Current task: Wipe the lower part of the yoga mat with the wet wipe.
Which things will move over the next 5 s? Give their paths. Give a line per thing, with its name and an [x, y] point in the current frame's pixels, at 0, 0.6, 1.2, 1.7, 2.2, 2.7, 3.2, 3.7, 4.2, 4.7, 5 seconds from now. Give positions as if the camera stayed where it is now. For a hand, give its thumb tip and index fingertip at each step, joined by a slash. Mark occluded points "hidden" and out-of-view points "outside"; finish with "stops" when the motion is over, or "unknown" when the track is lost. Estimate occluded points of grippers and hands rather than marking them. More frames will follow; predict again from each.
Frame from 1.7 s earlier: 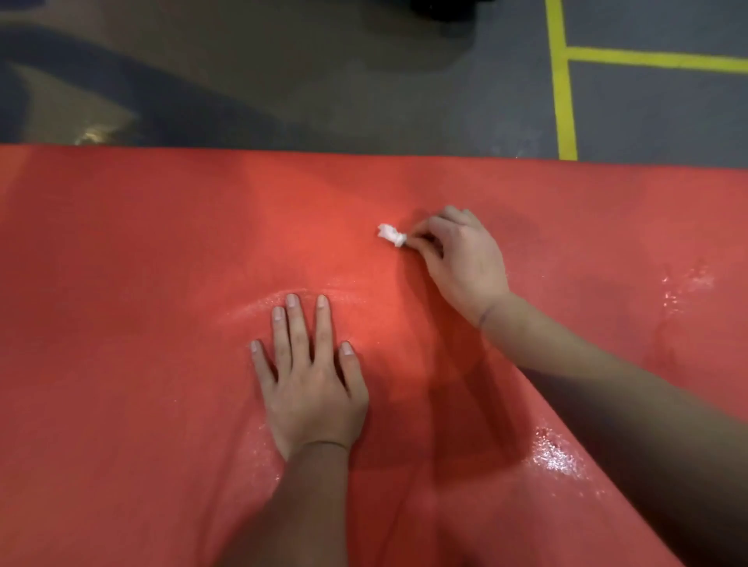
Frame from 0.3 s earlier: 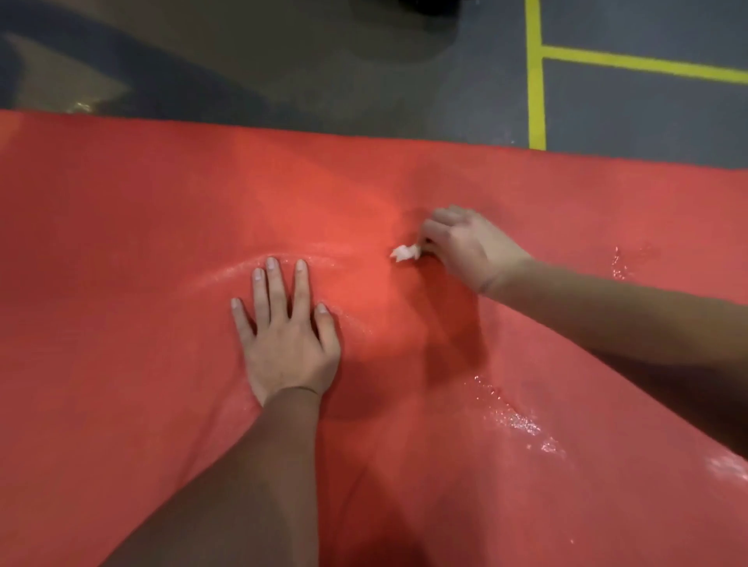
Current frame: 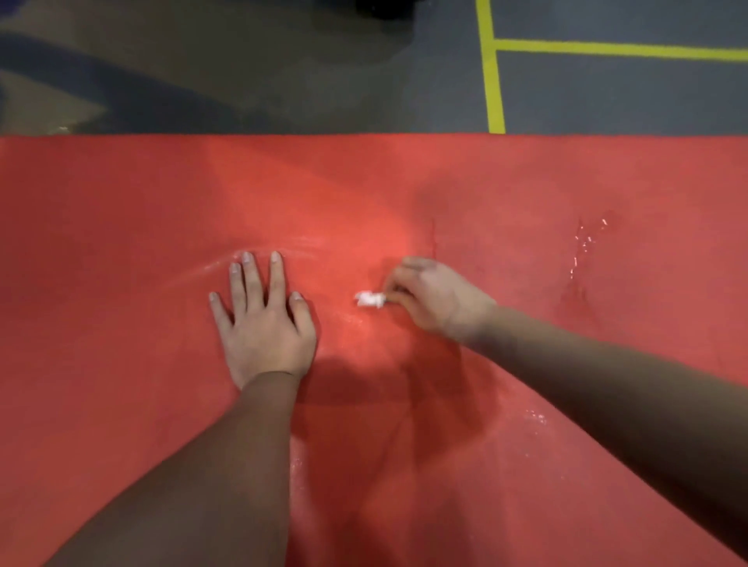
white wet wipe: [373, 299] [386, 369] outside outside [395, 399] [396, 355] [385, 353] [379, 269] [376, 172] [407, 163] [404, 243]
left hand: [292, 299]/[267, 259] [309, 372]/[287, 327] [299, 433]/[283, 385] [298, 436]/[281, 386] [298, 435]/[280, 385] [297, 402]/[278, 389] [351, 328]/[322, 280] [348, 324]/[320, 279] stops
right hand: [389, 296]/[390, 299] [413, 370]/[410, 372] outside outside [416, 406]/[418, 401] [419, 357]/[421, 354] [402, 350]/[408, 347] [397, 269]/[405, 269] [400, 174]/[397, 174] [431, 161]/[426, 163] [422, 239]/[421, 242]

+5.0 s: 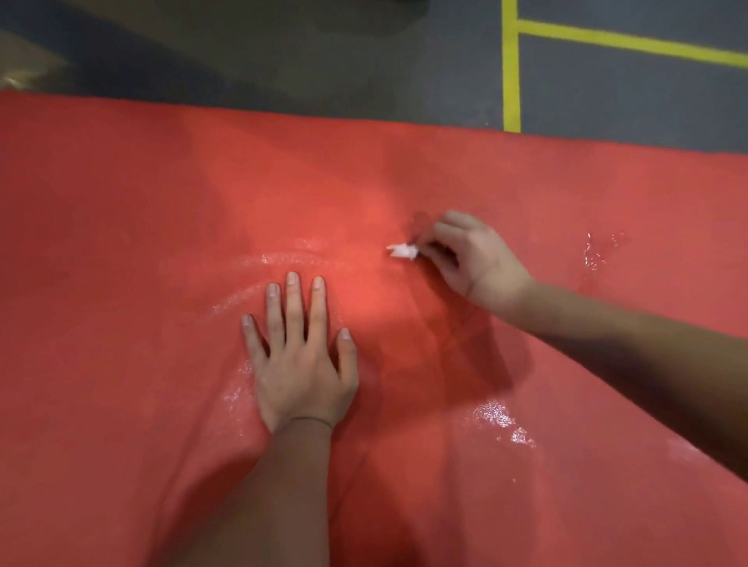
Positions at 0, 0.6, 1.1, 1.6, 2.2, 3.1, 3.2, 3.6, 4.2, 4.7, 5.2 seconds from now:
white wet wipe: [404, 250] [427, 294] [426, 358] [425, 457] outside [433, 470] [440, 442] [447, 367] [427, 216] [431, 148] [455, 114]
left hand: [339, 332]/[311, 282] [337, 333]/[309, 282] [345, 326]/[313, 279] [355, 433]/[333, 376] [357, 428]/[335, 373] [381, 331]/[354, 301] [378, 324]/[353, 284] [383, 316]/[353, 283] stops
right hand: [425, 248]/[423, 250] [455, 300]/[450, 297] [454, 359]/[448, 359] [455, 465]/[455, 469] outside [458, 469]/[462, 472] [463, 445]/[466, 446] [474, 368]/[472, 364] [453, 220]/[448, 215] [458, 156]/[456, 163] [482, 122]/[475, 125]

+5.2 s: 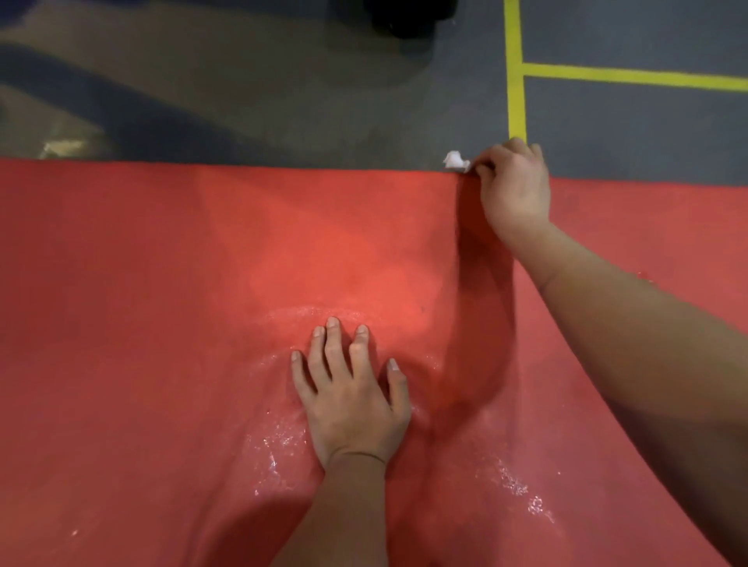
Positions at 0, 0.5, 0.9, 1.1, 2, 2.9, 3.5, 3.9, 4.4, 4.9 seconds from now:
white wet wipe: [457, 161] [473, 208] [462, 276] [463, 359] [474, 497] outside outside [504, 483] [498, 382] [496, 233]
left hand: [385, 364]/[354, 335] [387, 363]/[355, 335] [387, 364]/[354, 335] [387, 355]/[354, 336] [419, 479]/[360, 411] [429, 513]/[367, 417] [394, 461]/[360, 403] [407, 379]/[378, 333] [410, 371]/[376, 325] [412, 370]/[376, 326]
right hand: [484, 168]/[479, 171] [502, 214]/[497, 211] [488, 280]/[480, 279] [489, 357]/[488, 358] [506, 503]/[511, 514] outside outside [532, 491]/[533, 491] [522, 387]/[522, 389] [526, 242]/[524, 242]

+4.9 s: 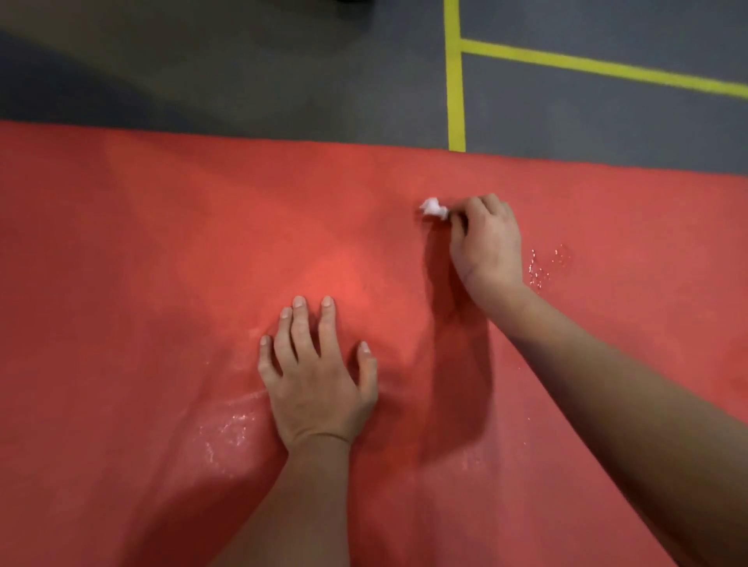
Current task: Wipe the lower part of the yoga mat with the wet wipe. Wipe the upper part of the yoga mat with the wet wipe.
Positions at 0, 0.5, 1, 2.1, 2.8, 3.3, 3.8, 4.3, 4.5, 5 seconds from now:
white wet wipe: [435, 209] [439, 142] [452, 216] [479, 455] [493, 564] [488, 564] outside outside outside [413, 561]
red yoga mat: [280, 357] [280, 357] [280, 357] [280, 357] [280, 357] [261, 364] [245, 385] [240, 383] [242, 383] [245, 343]
left hand: [355, 346]/[317, 304] [356, 345]/[316, 302] [359, 343]/[316, 299] [376, 359]/[331, 306] outside outside outside outside outside outside
right hand: [462, 217]/[461, 218] [471, 146]/[464, 149] [484, 219]/[479, 223] [506, 471]/[503, 462] outside/[523, 552] outside/[526, 562] outside outside outside outside/[444, 550]

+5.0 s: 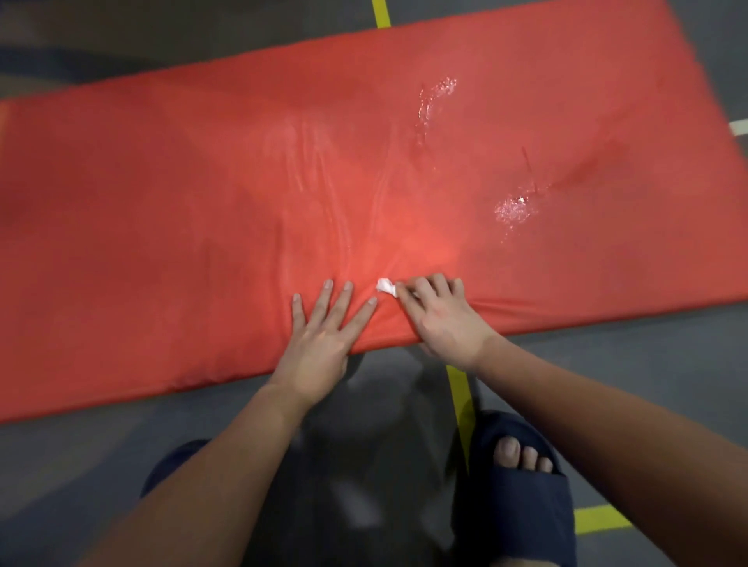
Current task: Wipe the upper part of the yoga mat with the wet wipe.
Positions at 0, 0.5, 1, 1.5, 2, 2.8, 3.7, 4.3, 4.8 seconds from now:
white wet wipe: [387, 286] [354, 271] [366, 281] [392, 303] [376, 211] [342, 65] [369, 61] [383, 120] [394, 190]
red yoga mat: [263, 208] [254, 193] [266, 195] stops
left hand: [326, 357]/[369, 300] [301, 339]/[333, 277] [348, 334]/[341, 282] [327, 253]/[318, 233] [327, 162]/[302, 136] [324, 161]/[300, 131] [323, 158]/[298, 128] [324, 155]/[298, 133] [338, 165]/[312, 134]
right hand: [425, 321]/[411, 284] [393, 309]/[378, 269] [383, 283]/[377, 278] [402, 291]/[404, 296] [388, 200]/[389, 207] [359, 56]/[361, 62] [384, 56]/[384, 60] [395, 110]/[396, 119] [411, 186]/[411, 189]

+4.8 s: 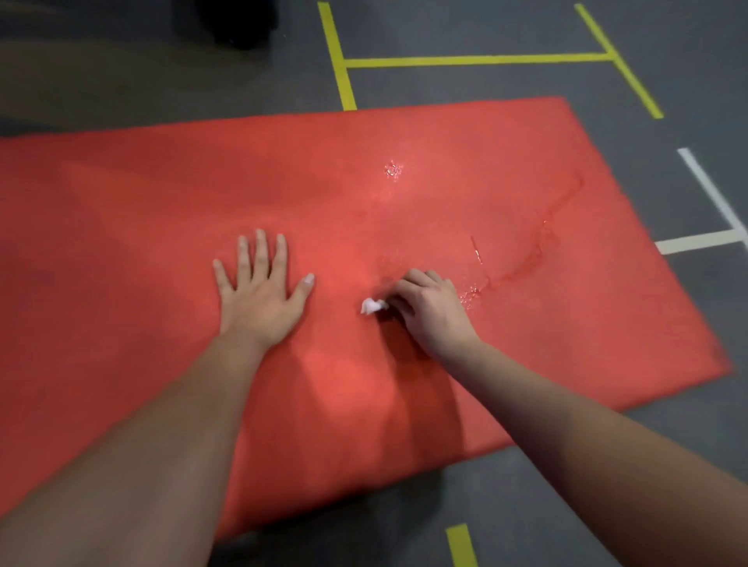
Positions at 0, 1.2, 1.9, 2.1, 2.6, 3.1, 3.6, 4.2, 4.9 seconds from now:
white wet wipe: [374, 306] [412, 426] [362, 246] [359, 205] [334, 110] [339, 100] [356, 159] [380, 202] [406, 293]
left hand: [307, 274]/[275, 236] [323, 359]/[282, 329] [309, 258]/[266, 230] [309, 260]/[265, 229] [310, 262]/[266, 230] [311, 261]/[268, 228] stops
right hand: [393, 303]/[392, 306] [435, 415]/[431, 421] [380, 241]/[378, 243] [375, 195]/[372, 199] [346, 108]/[349, 115] [360, 100]/[360, 109] [379, 160]/[377, 161] [397, 197]/[395, 205] [425, 293]/[415, 288]

